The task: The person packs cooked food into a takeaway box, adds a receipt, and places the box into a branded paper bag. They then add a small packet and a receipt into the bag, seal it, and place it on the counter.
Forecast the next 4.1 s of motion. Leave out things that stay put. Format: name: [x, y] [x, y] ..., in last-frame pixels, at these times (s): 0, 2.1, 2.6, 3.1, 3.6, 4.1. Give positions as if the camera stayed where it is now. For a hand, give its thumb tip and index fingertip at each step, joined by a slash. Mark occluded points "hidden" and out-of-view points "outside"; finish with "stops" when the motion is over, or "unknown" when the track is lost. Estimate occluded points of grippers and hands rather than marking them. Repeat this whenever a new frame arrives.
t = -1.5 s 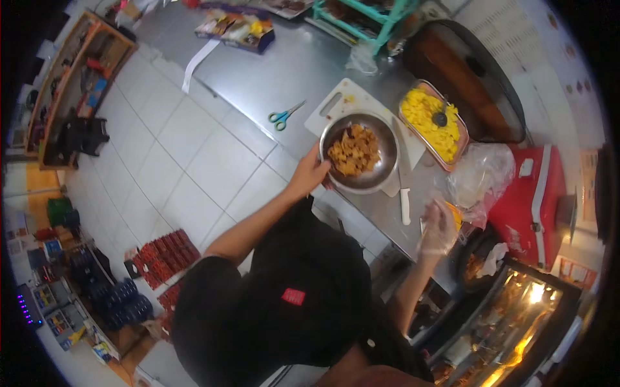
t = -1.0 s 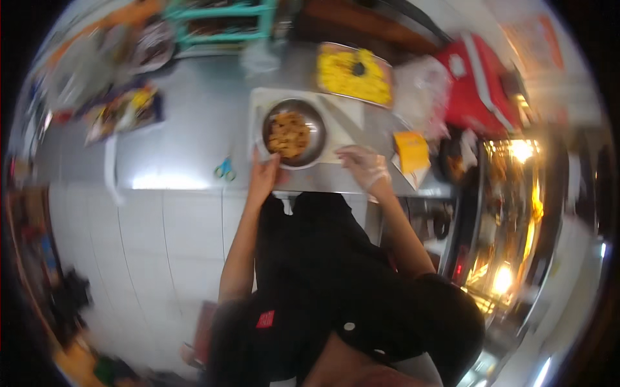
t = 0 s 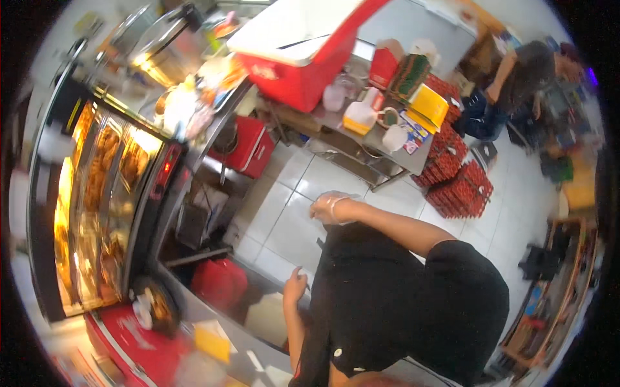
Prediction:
white takeaway box with green and orange lid: [360, 115] [367, 150] [330, 384] outside outside [248, 386]
left hand: [304, 277]/[302, 270] [370, 197]/[362, 190] [364, 336]/[338, 343] [378, 375]/[368, 383] [306, 374]/[296, 374] [298, 191]/[299, 182]
right hand: [317, 218]/[314, 218] [310, 181]/[303, 183] [279, 340]/[273, 340] outside [292, 293]/[289, 292] [238, 117]/[229, 112]

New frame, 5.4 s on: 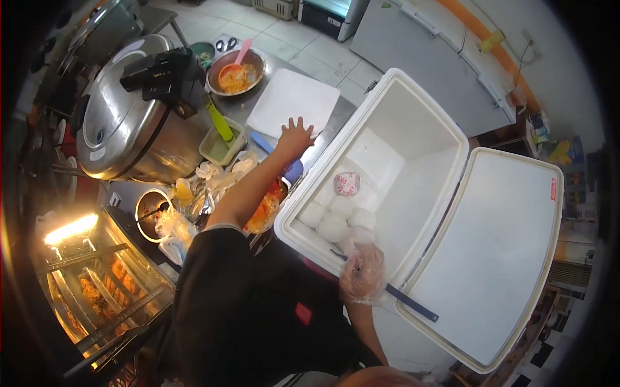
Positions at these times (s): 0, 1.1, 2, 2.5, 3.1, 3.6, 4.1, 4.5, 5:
left hand: [312, 149]/[309, 128] [294, 128]/[290, 127] [288, 128]/[285, 129] [289, 137]/[289, 135] [295, 138]/[295, 136] [296, 134]/[296, 133] [293, 136]/[291, 129] [291, 138]/[289, 131] [285, 138]/[286, 133]
right hand: [356, 258]/[359, 244] [325, 251]/[330, 239] [339, 257]/[353, 241] [349, 256]/[351, 245] [356, 257]/[354, 245] stops

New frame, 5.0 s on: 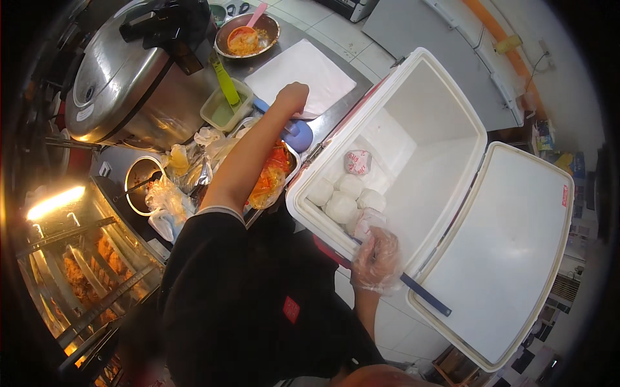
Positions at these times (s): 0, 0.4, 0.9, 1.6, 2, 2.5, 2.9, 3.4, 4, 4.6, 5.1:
white paper liner sheet: [301, 77] [324, 51] [283, 106] [271, 373] outside outside outside outside outside outside outside
left hand: [297, 110]/[298, 105] [294, 50]/[285, 45] [217, 89]/[222, 69] [215, 363]/[200, 354] outside/[232, 382] outside outside outside outside outside outside
right hand: [375, 240]/[374, 229] [372, 237]/[374, 225] [365, 239]/[371, 227] [324, 310]/[319, 302] [252, 354]/[250, 351] outside outside outside outside outside outside

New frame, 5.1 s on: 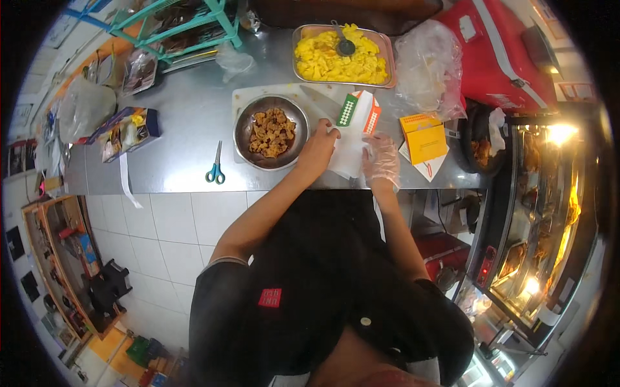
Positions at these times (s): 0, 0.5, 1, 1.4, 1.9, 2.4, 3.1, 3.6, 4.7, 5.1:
white takeaway box with green and orange lid: [356, 121] [358, 126] [377, 120] [349, 96] [267, 81] [262, 64] [247, 80] [196, 117] [197, 132] [189, 135]
white paper liner sheet: [349, 152] [346, 155] [356, 141] [330, 127] [263, 126] [266, 117] [250, 116] [209, 142] [211, 154] [205, 156]
left hand: [330, 150]/[337, 134] [324, 150]/[330, 133] [341, 127]/[337, 121] [314, 125]/[306, 107] [262, 134]/[248, 114] [236, 118]/[234, 103] [242, 121]/[230, 105] [195, 158]/[187, 144] [202, 174]/[193, 160] [198, 174]/[189, 159]
right hand: [370, 144]/[368, 136] [359, 155]/[364, 151] [377, 143]/[380, 147] [359, 123]/[363, 128] [261, 105]/[265, 90] [258, 91]/[260, 83] [246, 94]/[245, 86] [241, 125]/[237, 115] [275, 141]/[262, 128] [281, 140]/[265, 131]

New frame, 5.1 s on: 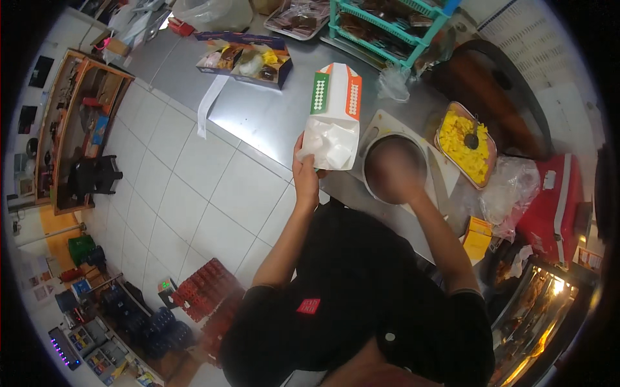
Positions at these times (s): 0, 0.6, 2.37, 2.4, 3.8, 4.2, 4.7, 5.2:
white takeaway box with green and orange lid: [332, 116] [321, 121] [291, 79] [287, 79] [336, 95] [347, 95] [356, 99] [345, 94]
white paper liner sheet: [327, 144] [317, 148] [285, 102] [282, 103] [317, 120] [329, 121] [337, 125] [330, 121]
left hand: [311, 155]/[306, 134] [299, 160]/[294, 140] [263, 118]/[264, 98] [259, 117]/[261, 98] [298, 119]/[298, 102] [311, 123]/[309, 103] [319, 128]/[319, 104] [314, 130]/[311, 102]
right hand: [388, 176]/[379, 160] [395, 169]/[385, 150] [398, 173]/[410, 157] [398, 173]/[410, 158] [378, 170]/[380, 149] [386, 170]/[393, 144] [384, 170]/[383, 151] [384, 167]/[385, 148]

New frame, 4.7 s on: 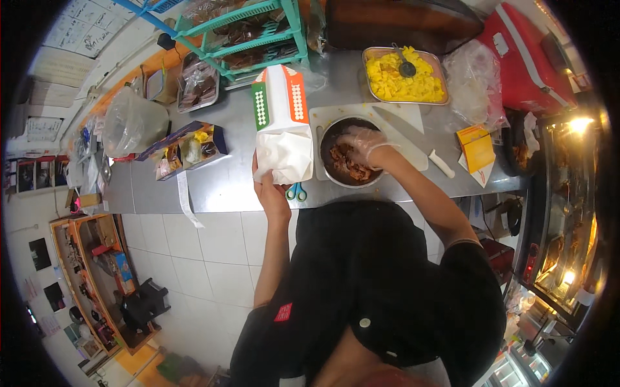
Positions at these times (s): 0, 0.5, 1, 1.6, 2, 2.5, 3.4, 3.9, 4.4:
white takeaway box with green and orange lid: [283, 125] [272, 127] [272, 128] [274, 126] [270, 131] [268, 135] [271, 131] [267, 135] [268, 139]
white paper liner sheet: [284, 157] [277, 157] [278, 158] [278, 157] [275, 160] [274, 165] [278, 161] [274, 164] [275, 167]
fried chicken pieces: [349, 161] [349, 159] [345, 159] [347, 159] hidden hidden hidden [353, 153] [358, 150]
left hand: [271, 171]/[259, 151] [269, 174]/[253, 153] [270, 177]/[255, 157] [270, 173]/[255, 152] [267, 178]/[253, 158] [267, 183]/[251, 162] [268, 179]/[255, 160] [267, 182]/[251, 162] [268, 186]/[252, 167]
right hand: [353, 157]/[341, 141] [353, 152]/[343, 136] [351, 159]/[339, 141] [346, 163]/[335, 145] [360, 162]/[343, 141] [352, 156]/[342, 133] [355, 161]/[340, 141] [356, 157]/[343, 134] [359, 153]/[348, 129]

